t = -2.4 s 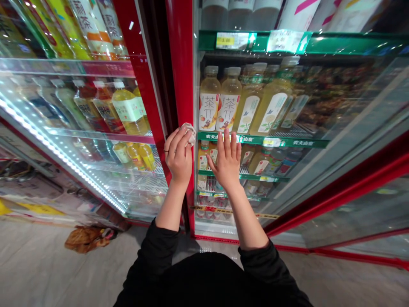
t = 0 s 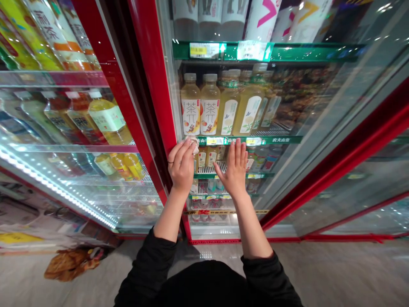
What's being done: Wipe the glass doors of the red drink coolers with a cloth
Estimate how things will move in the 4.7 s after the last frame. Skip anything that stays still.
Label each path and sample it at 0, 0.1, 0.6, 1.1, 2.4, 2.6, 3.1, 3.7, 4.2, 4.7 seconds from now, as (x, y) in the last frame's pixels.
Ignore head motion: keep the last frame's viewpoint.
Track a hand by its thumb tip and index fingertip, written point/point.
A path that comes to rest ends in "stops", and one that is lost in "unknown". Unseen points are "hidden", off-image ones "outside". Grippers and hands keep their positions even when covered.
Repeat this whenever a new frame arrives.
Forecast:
small white cloth: (192, 143) (201, 142) (213, 141) (222, 141) (225, 138) (247, 135) (256, 138) (261, 127) (272, 129) (275, 126)
left hand: (190, 150)/(197, 140) (198, 150)/(206, 140) (209, 148)/(218, 139) (217, 150)/(227, 142) (223, 144)/(234, 134) (240, 143)/(253, 134) (249, 145)/(261, 136) (255, 139)/(268, 128) (265, 139)/(277, 129) (270, 136)/(280, 127)
right hand: (214, 161)/(232, 143) (215, 161)/(233, 143) (217, 162)/(232, 143) (229, 159)/(245, 142) (240, 159)/(258, 141) (240, 159)/(258, 141) (256, 157)/(281, 140) (256, 157)/(280, 139) (268, 157)/(295, 139) (275, 159)/(300, 140)

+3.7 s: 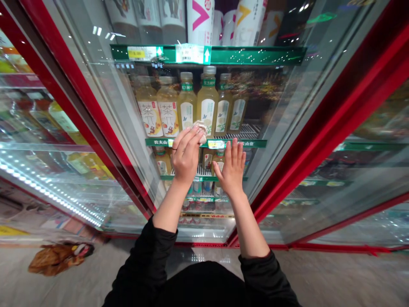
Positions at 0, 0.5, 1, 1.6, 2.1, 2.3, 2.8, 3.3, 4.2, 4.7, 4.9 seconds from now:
small white cloth: (199, 131) (210, 134) (216, 130) (222, 143) (231, 148) (252, 141) (259, 139) (279, 138) (302, 132) (307, 132) (291, 151)
left hand: (196, 143)/(204, 133) (205, 144)/(214, 134) (212, 141)/(220, 132) (221, 151)/(229, 142) (228, 154)/(237, 144) (245, 152)/(258, 143) (248, 148)/(266, 139) (266, 148)/(290, 137) (287, 144)/(318, 131) (292, 144)/(323, 131) (280, 160)/(306, 151)
right hand: (213, 161)/(228, 144) (227, 161)/(245, 144) (232, 164)/(248, 145) (236, 161)/(254, 140) (246, 164)/(262, 142) (269, 160)/(276, 142) (281, 156)/(300, 134) (284, 157)/(306, 137) (297, 158)/(324, 139) stops

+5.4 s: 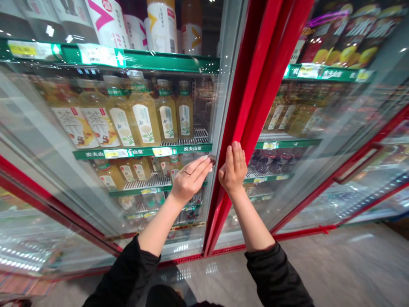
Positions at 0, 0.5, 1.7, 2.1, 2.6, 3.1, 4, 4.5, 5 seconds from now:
small white cloth: (209, 161) (201, 165) (181, 157) (163, 154) (165, 158) (149, 154) (111, 148) (99, 155) (77, 157)
left hand: (209, 169)/(220, 159) (199, 171)/(208, 163) (173, 168)/(179, 158) (160, 167)/(163, 156) (159, 171)/(164, 159) (147, 170)/(145, 157) (114, 168)/(108, 150) (101, 174)/(95, 156) (84, 176)/(72, 159)
right hand: (226, 164)/(231, 143) (227, 164)/(224, 144) (192, 173)/(188, 153) (189, 171)/(191, 152) (185, 171)/(192, 153) (170, 178)/(167, 158) (162, 176)/(161, 158) (143, 182)/(133, 163) (132, 183)/(118, 164)

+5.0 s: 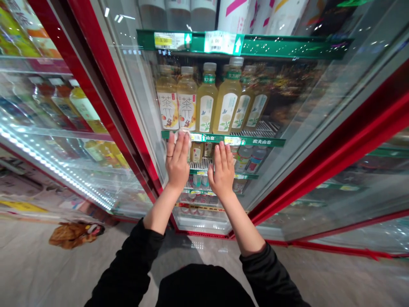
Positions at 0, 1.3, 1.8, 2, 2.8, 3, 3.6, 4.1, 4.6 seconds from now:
small white cloth: (183, 136) (167, 142) (158, 142) (150, 132) (169, 138) (179, 123) (213, 136) (218, 137) (223, 135)
left hand: (180, 153)/(187, 138) (162, 155)/(168, 143) (151, 155)/(157, 143) (151, 148)/(149, 131) (163, 152)/(171, 138) (176, 144)/(179, 123) (198, 153)/(212, 140) (205, 154)/(222, 141) (214, 151)/(229, 136)
right hand: (212, 165)/(217, 148) (198, 162)/(196, 146) (194, 164)/(191, 146) (190, 165)/(187, 148) (198, 166)/(198, 149) (202, 165)/(203, 148) (219, 166)/(224, 149) (225, 165)/(231, 148) (228, 165)/(236, 148)

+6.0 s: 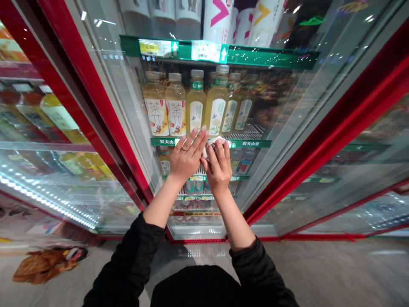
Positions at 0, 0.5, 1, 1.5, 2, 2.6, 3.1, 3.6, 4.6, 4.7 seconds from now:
small white cloth: (217, 144) (218, 149) (226, 147) (237, 150) (249, 146) (270, 147) (282, 144) (292, 142) (289, 150) (284, 158)
left hand: (199, 150)/(208, 133) (199, 150)/(208, 133) (198, 151)/(207, 134) (207, 154)/(215, 137) (233, 158)/(245, 132) (243, 163)/(260, 138) (252, 161)/(272, 135) (253, 162)/(274, 137) (242, 169)/(255, 147) (240, 168)/(251, 146)
right hand: (205, 160)/(211, 147) (216, 162)/(215, 152) (224, 159)/(224, 150) (235, 162)/(235, 154) (245, 159)/(243, 148) (261, 159)/(266, 149) (274, 155)/(272, 146) (287, 153)/(281, 145) (284, 161)/(277, 154) (282, 164)/(275, 156)

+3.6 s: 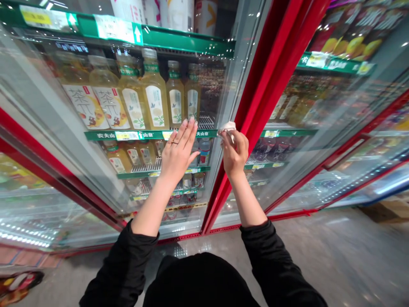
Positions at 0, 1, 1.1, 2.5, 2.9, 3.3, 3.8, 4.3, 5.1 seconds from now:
small white cloth: (228, 129) (226, 137) (223, 145) (225, 137) (204, 143) (196, 147) (188, 147) (178, 144) (178, 151)
left hand: (196, 151)/(196, 123) (187, 159)/(183, 135) (185, 159)/(179, 134) (181, 167)/(177, 144) (176, 167)/(170, 144) (168, 166)/(161, 143) (162, 165)/(152, 139) (154, 165)/(141, 140) (145, 165)/(127, 139)
right hand: (225, 140)/(219, 132) (223, 148)/(218, 141) (222, 151)/(216, 144) (221, 147)/(217, 141) (206, 150)/(199, 141) (196, 154)/(189, 148) (189, 155)/(182, 148) (179, 153)/(170, 147) (178, 157)/(172, 151)

